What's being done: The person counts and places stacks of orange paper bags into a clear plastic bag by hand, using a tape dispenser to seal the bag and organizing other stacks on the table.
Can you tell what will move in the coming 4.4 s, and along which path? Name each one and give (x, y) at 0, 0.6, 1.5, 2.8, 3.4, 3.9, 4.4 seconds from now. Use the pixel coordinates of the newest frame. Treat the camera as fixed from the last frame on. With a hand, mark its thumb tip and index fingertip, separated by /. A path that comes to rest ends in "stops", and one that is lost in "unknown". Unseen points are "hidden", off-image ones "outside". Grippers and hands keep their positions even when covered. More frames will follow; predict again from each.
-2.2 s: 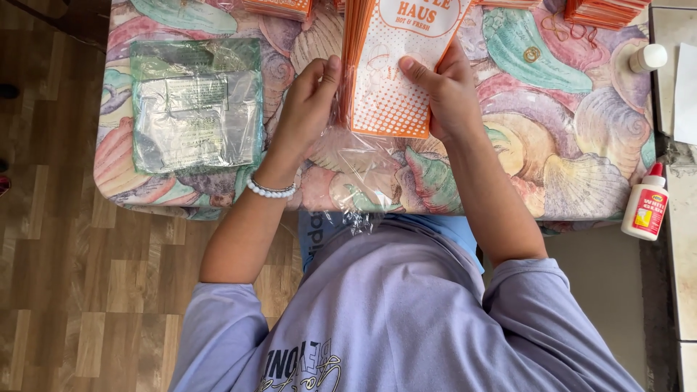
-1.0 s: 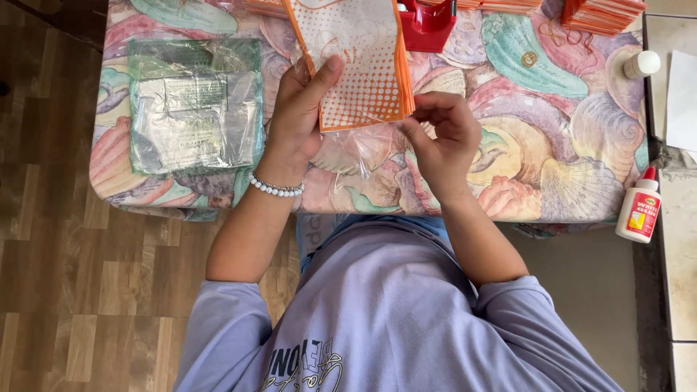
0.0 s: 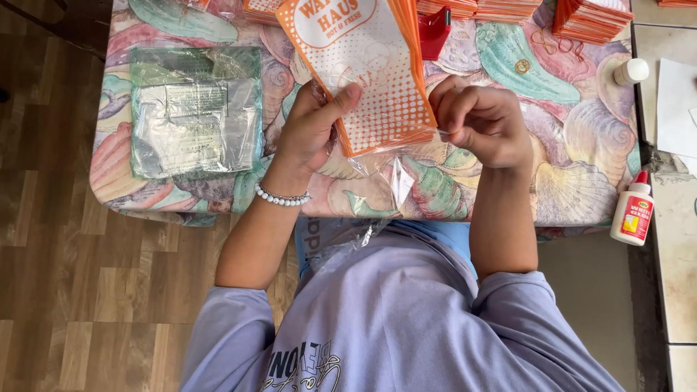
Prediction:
stack of orange paper bags: (362, 68) (359, 60) (404, 48) (397, 87) (399, 90) (411, 86) (440, 94)
clear plastic bag: (376, 174) (376, 139) (401, 74) (396, 103) (398, 103) (411, 92) (444, 79)
left hand: (357, 89)/(362, 82) (360, 60)/(355, 39) (390, 22)/outside (414, 112)/(372, 9) (397, 98)/(384, 95) (406, 84)/(388, 80) outside/(403, 14)
right hand: (450, 137)/(453, 134) (405, 94)/(418, 62) outside (412, 89)/(402, 41) (431, 82)/(412, 76) (448, 92)/(442, 80) (490, 57)/(510, 51)

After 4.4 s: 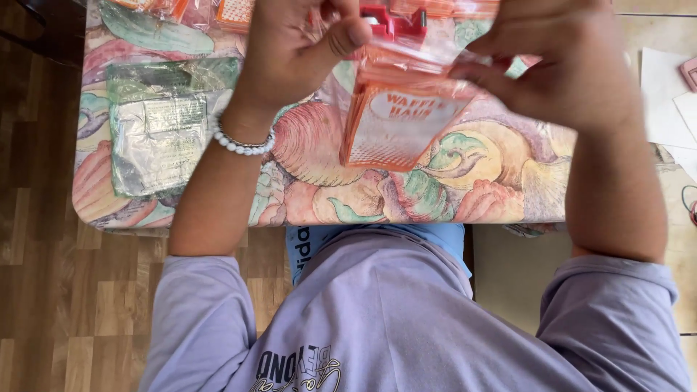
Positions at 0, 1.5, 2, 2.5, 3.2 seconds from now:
stack of orange paper bags: (401, 111) (379, 97) (383, 138) (348, 140) (341, 121)
clear plastic bag: (403, 96) (382, 76) (382, 117) (341, 129) (345, 118)
left hand: (373, 22)/(355, 36) (331, 11)/(342, 13) (311, 77)/(318, 88) (241, 106)/outside (295, 93)/(305, 92)
right hand: (448, 71)/(468, 64) (438, 25)/(431, 42) (456, 68)/(446, 69) (412, 76)/(411, 66) (414, 14)/(405, 28)

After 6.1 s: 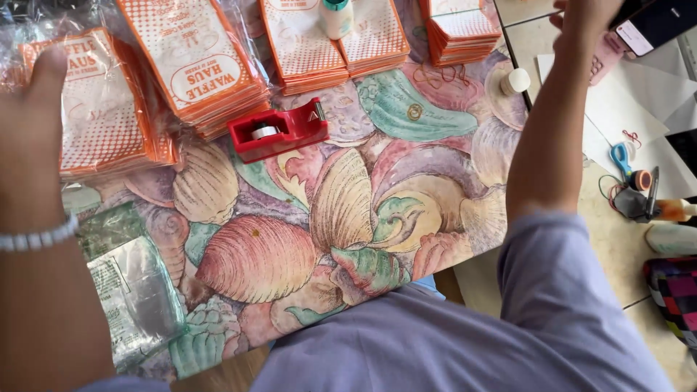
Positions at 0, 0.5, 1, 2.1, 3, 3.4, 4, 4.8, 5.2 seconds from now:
stack of orange paper bags: (87, 103) (105, 109) (105, 109) (105, 109) (105, 109) (105, 109) (105, 109) hidden hidden
clear plastic bag: (89, 93) (107, 103) (107, 103) (107, 103) (107, 103) (107, 103) (107, 103) hidden hidden
stack of orange paper bags: hidden outside (503, 35) (288, 277) (262, 249) (320, 247) (316, 228) (324, 239) (324, 239)
green pack of plastic bags: (120, 289) (120, 289) (120, 289) (120, 289) (120, 289) (120, 289) (120, 289) (120, 289) (100, 282)

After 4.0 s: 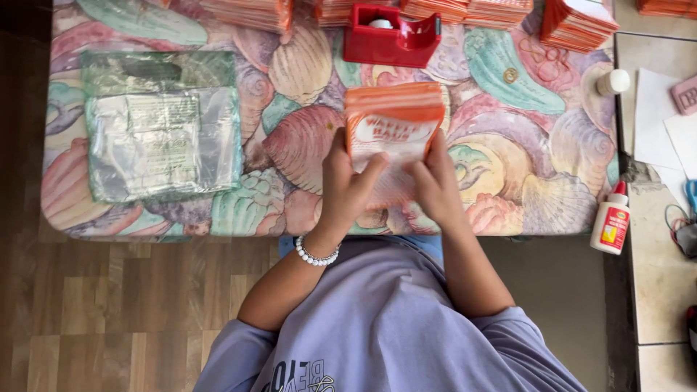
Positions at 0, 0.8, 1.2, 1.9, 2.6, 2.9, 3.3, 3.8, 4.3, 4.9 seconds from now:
stack of orange paper bags: (392, 136) (395, 156) stops
clear plastic bag: hidden hidden hidden (187, 191) (183, 118) (198, 94) (399, 26) (319, 84) (460, 50) (503, 117)
clear plastic bag: hidden hidden hidden hidden hidden hidden hidden hidden (279, 78) (306, 85)
green pack of plastic bags: (163, 125) (163, 125) (171, 122) (177, 131) (171, 133) (165, 126) (180, 115) (162, 133) stops
left hand: (382, 155)/(367, 136) (153, 177)/(151, 165) (169, 170)/(167, 165) (182, 189)/(153, 158) (188, 172)/(142, 151) (161, 182)/(140, 142) (142, 138)/(126, 106) (266, 154)/(240, 124) (204, 61)/(208, 69) (243, 69)/(238, 34)
right hand: (416, 169)/(413, 135) (260, 236)/(256, 215) (216, 181)/(217, 186) (179, 179)/(191, 186) (221, 55)/(244, 85) (241, 43)/(258, 63) (329, 20)/(344, 26) (330, 70)/(341, 63) (559, 12)/(559, 17) (563, 129)/(571, 119)

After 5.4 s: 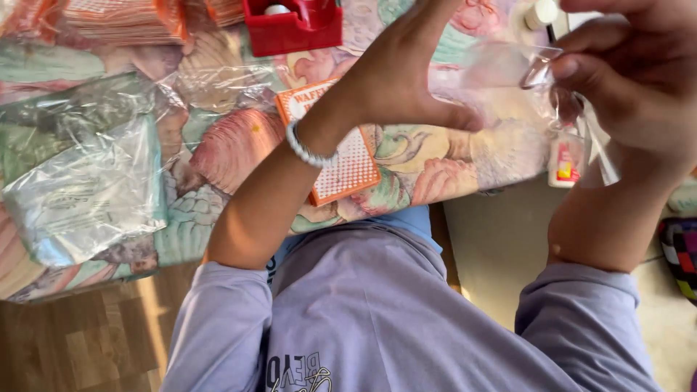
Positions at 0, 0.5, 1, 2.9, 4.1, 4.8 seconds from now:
stack of orange paper bags: (332, 147) (332, 147) (332, 147) (332, 147) (332, 147) (331, 126)
clear plastic bag: (523, 87) (473, 77) (463, 66) (152, 134) (248, 174) (277, 194)
left hand: (480, 125)/outside (407, 121)/(409, 120) (386, 99)/(387, 102) outside (231, 137)/(238, 139) (319, 164)/(294, 121)
right hand: (559, 49)/(582, 15) (633, 67)/(629, 59) (414, 150)/(457, 95) (255, 129)/(245, 95) (284, 143)/(274, 107) (338, 124)/(344, 115)

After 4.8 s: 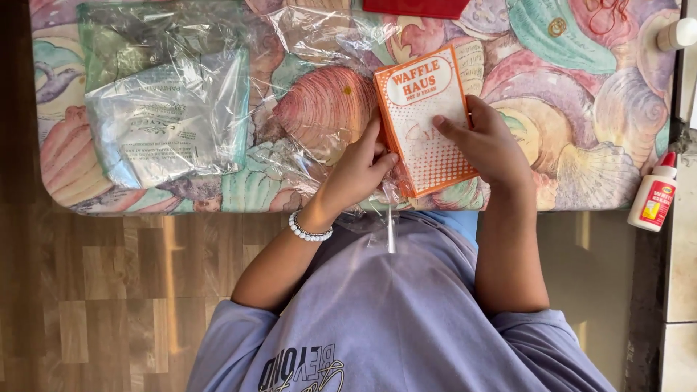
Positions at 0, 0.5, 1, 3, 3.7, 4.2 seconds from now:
stack of orange paper bags: (427, 122) (474, 90) (479, 136) (456, 113) (468, 113) (479, 86)
clear plastic bag: (338, 174) (343, 140) (340, 120) (345, 138) (350, 122) (375, 98)
left hand: (397, 156)/(380, 105) (384, 114)/(374, 63) (393, 106)/(390, 56) unknown
right hand: (434, 121)/(438, 111) (504, 105)/(509, 74) (503, 145)/(469, 116) (471, 118)/(467, 86) (486, 121)/(484, 85) (511, 121)/(507, 73)

